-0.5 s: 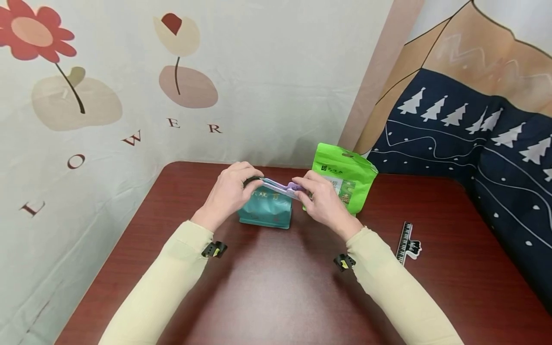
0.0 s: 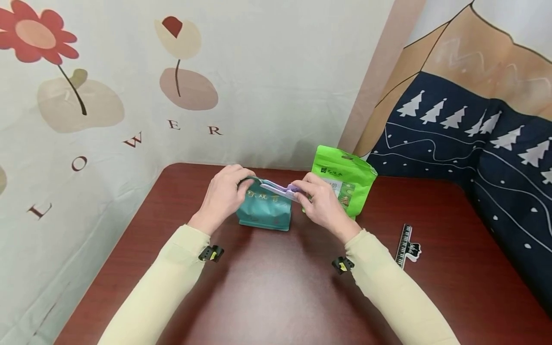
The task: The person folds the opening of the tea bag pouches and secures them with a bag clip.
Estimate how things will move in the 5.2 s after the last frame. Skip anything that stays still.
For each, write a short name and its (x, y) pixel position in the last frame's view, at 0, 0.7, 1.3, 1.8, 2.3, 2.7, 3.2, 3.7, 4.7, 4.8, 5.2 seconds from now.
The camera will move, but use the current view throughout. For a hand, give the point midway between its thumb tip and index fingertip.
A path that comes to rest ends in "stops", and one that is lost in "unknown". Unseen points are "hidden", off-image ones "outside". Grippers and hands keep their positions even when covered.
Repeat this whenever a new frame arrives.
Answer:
purple bag clip: (286, 192) (286, 191) (285, 191) (283, 189) (282, 187) (281, 187) (280, 184) (280, 185) (277, 182) stops
right hand: (284, 191) (283, 192) (281, 191) (280, 189) (279, 186) (279, 185) (276, 182) (277, 181) stops

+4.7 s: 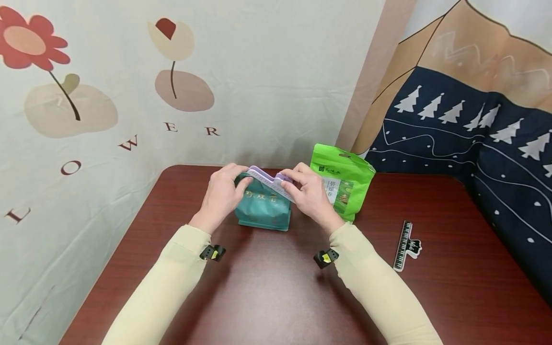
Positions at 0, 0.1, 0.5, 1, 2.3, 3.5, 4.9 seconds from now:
right hand: (272, 179) (271, 178) (271, 178) (271, 179) (270, 178) (269, 180) (286, 194)

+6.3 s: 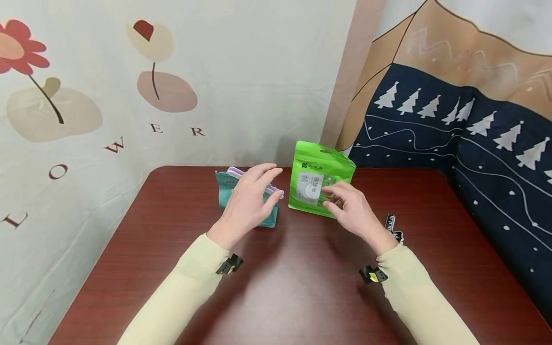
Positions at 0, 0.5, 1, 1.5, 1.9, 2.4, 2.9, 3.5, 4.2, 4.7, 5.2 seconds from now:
left hand: (274, 181) (291, 175) (309, 167) (323, 157) (320, 159) (322, 159) (321, 159) (319, 159) (322, 163) stops
right hand: (316, 197) (327, 193) (342, 187) (352, 175) (348, 173) (344, 170) (343, 169) (342, 168) (336, 169) (334, 169) (331, 173)

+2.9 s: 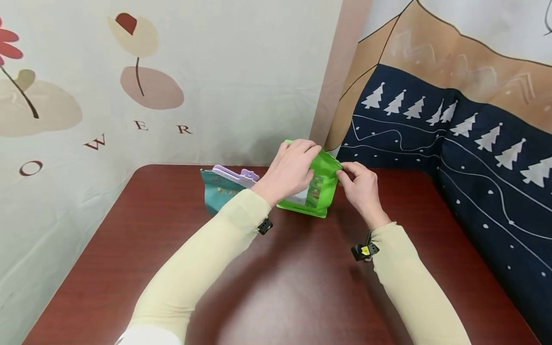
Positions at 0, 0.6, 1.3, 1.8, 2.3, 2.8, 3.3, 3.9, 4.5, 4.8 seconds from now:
right hand: (330, 169) (330, 167) (323, 168) (321, 168) (319, 172) (318, 174) (318, 175) (319, 175) (320, 173) (324, 174)

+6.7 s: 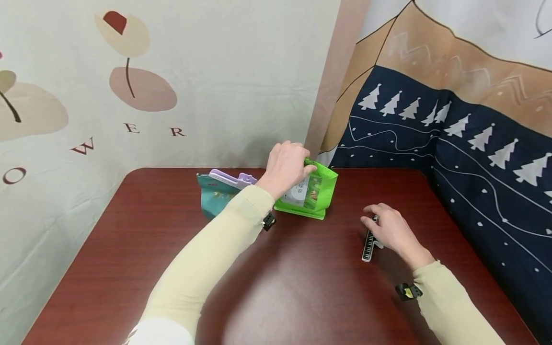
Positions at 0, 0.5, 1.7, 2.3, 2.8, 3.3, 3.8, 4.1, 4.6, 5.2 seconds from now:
black and white piano-pattern bag clip: (371, 240) (371, 240) (373, 236) (373, 236) (374, 236) (377, 237) (377, 232) (375, 227) (372, 220) (367, 207)
right hand: (357, 216) (364, 222) (377, 236) (378, 241) (377, 238) (377, 234) (374, 223) (372, 218) (368, 214) (366, 204)

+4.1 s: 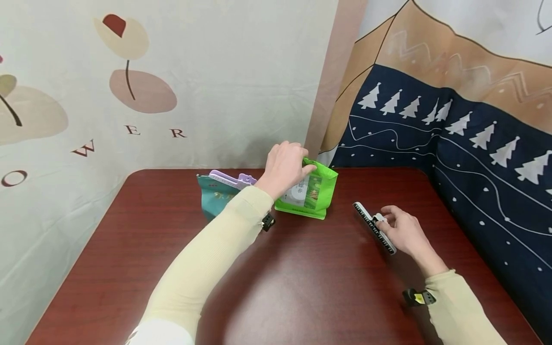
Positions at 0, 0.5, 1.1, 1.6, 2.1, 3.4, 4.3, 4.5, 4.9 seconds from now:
black and white piano-pattern bag clip: (375, 227) (371, 220) (366, 207) (365, 200) (365, 196) (360, 187) (356, 183) stops
right hand: (373, 217) (369, 214) (366, 203) (364, 197) (365, 191) (359, 180) (356, 178) stops

